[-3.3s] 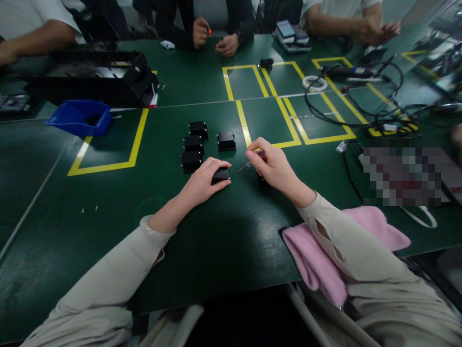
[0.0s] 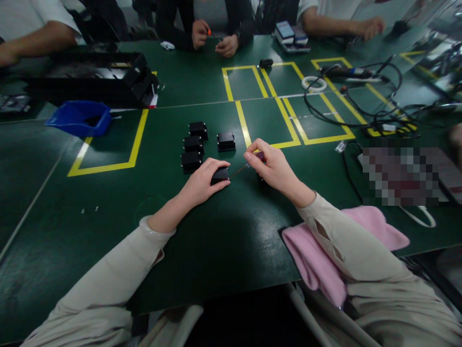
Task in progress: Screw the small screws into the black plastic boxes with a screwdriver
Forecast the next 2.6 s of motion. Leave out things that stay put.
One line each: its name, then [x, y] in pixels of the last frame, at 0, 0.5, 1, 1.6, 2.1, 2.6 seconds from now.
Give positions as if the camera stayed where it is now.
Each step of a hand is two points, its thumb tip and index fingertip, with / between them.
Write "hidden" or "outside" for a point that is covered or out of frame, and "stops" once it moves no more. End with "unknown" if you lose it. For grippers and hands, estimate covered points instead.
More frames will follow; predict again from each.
left hand: [228, 181]/[230, 167] [227, 182]/[228, 166] [229, 183]/[231, 169] [229, 185]/[232, 170] [228, 181]/[229, 181] [229, 181]/[229, 181]
right hand: [244, 155]/[250, 159] [246, 157]/[246, 155] [245, 160]/[243, 152] [245, 164]/[241, 153] [244, 165]/[239, 156] [251, 159]/[248, 151]

